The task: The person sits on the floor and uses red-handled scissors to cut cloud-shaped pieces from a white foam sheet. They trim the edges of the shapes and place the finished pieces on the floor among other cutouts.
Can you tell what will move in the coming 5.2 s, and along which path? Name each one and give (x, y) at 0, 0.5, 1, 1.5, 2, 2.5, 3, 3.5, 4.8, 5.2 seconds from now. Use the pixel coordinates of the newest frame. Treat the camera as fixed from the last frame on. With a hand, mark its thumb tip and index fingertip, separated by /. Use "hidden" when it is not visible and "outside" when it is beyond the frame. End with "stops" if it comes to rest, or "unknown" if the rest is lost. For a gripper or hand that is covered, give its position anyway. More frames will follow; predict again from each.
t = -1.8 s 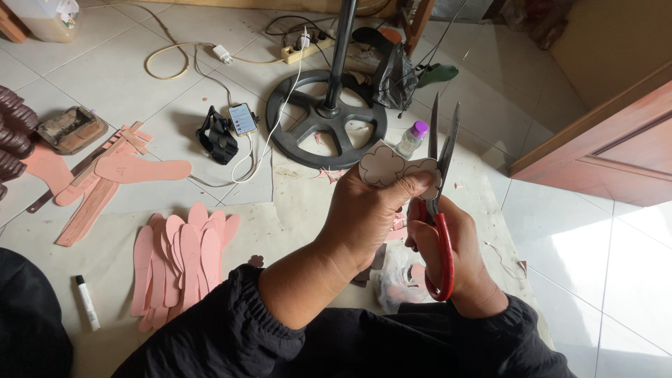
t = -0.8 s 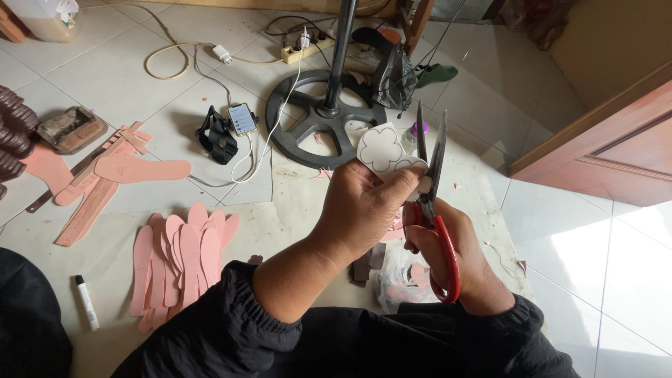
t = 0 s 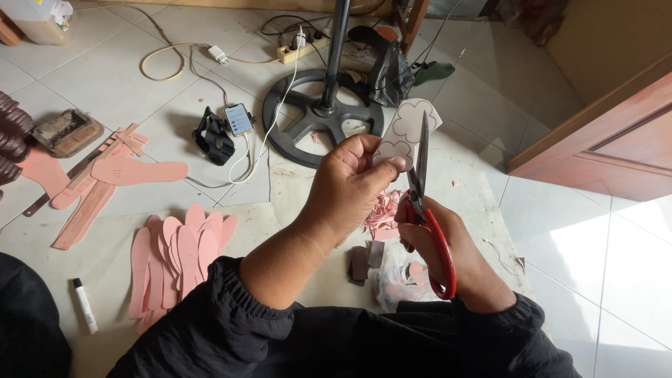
white foam sheet with cloud outlines: (406, 136) (409, 134) (407, 132) (406, 132) (405, 134) (408, 138) (409, 139) (405, 150) (404, 151) (409, 161)
left hand: (400, 161)/(399, 152) (408, 161)/(402, 156) (407, 161)/(403, 155) (400, 161)/(391, 148) (402, 163)/(393, 154) (402, 169)/(395, 157) (400, 169)/(395, 154) (392, 182)/(376, 151) (391, 178)/(379, 157) (399, 184)/(395, 179)
right hand: (404, 227)/(402, 225) (405, 227)/(404, 224) (405, 224)/(402, 227) (400, 233)/(396, 227) (400, 227)/(401, 228) (401, 228)/(402, 228) (404, 233)/(405, 234) (407, 242)/(414, 238) (407, 242)/(412, 239) (409, 248)/(409, 241)

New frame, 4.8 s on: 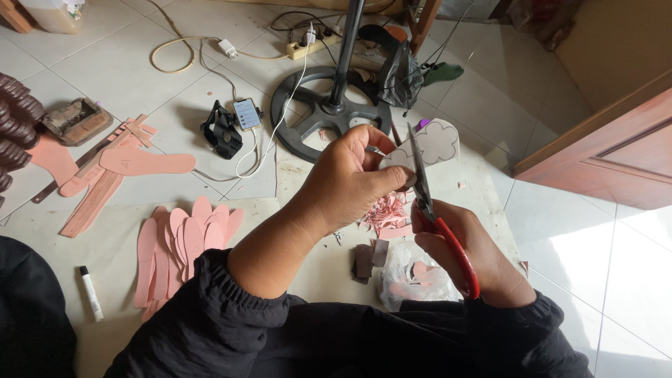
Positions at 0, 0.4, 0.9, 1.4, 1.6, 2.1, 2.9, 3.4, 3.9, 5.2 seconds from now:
white foam sheet with cloud outlines: (420, 149) (424, 159) (426, 157) (428, 155) (427, 155) (423, 161) (427, 162) (426, 161) (423, 163) (423, 154)
left hand: (406, 175)/(394, 154) (414, 182)/(409, 177) (416, 178)/(412, 180) (417, 177)/(423, 167) (418, 175)/(422, 169) (423, 182)/(426, 172) (424, 176)/(429, 175) (419, 176)/(422, 181) (413, 178)/(413, 184) (416, 179)/(415, 176)

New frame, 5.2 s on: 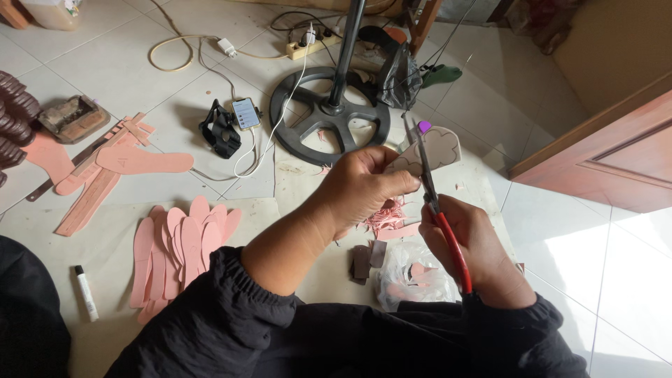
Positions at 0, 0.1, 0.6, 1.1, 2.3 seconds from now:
red-handled scissors: (433, 203) (436, 199) (428, 196) (427, 192) (420, 187)
left hand: (416, 180)/(415, 177) (423, 171)/(423, 170) (417, 164)/(419, 170) (416, 162)/(414, 169) (404, 160)/(401, 164)
right hand: (423, 229)/(429, 230) (421, 225)/(425, 225) (415, 225)/(416, 227) (415, 218)/(414, 218) (414, 216)/(410, 216)

